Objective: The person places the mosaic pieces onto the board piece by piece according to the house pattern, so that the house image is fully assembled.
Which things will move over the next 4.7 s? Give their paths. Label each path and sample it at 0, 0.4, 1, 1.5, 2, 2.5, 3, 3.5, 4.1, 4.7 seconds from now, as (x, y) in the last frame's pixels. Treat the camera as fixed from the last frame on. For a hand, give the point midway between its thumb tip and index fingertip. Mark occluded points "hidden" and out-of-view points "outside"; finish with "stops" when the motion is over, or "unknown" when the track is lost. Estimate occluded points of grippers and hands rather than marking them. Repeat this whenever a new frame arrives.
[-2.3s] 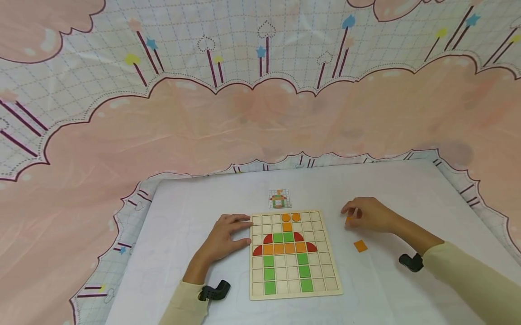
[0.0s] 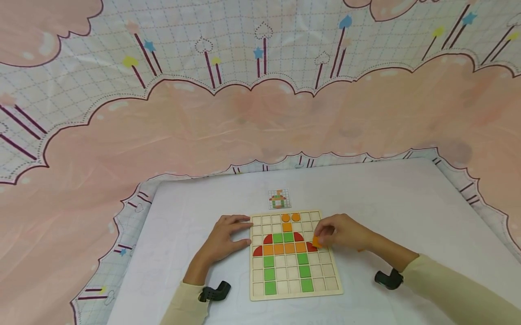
orange square mosaic tile: (317, 242) (306, 257) (287, 276) (282, 283) stops
orange square mosaic tile: (360, 245) (360, 245) (360, 245) (360, 245) (360, 245) (360, 245) (360, 245) (360, 245) (358, 242) (348, 234)
right hand: (309, 241) (297, 255) (280, 272) (275, 280) (275, 285) (285, 272) (323, 245) (346, 245) (348, 243) (339, 232)

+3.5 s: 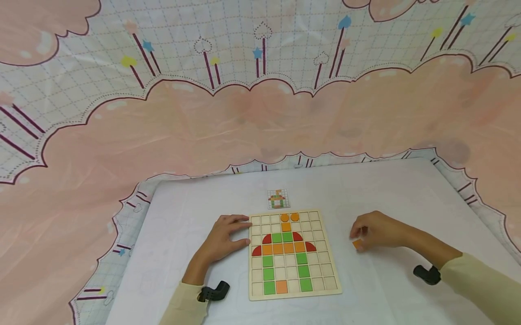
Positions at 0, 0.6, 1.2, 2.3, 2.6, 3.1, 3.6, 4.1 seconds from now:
orange square mosaic tile: (359, 245) (357, 241) (347, 233) (294, 270) (293, 279) (293, 282) stops
right hand: (345, 245) (347, 243) (338, 232) (286, 266) (284, 275) (285, 279) (286, 279) (287, 283)

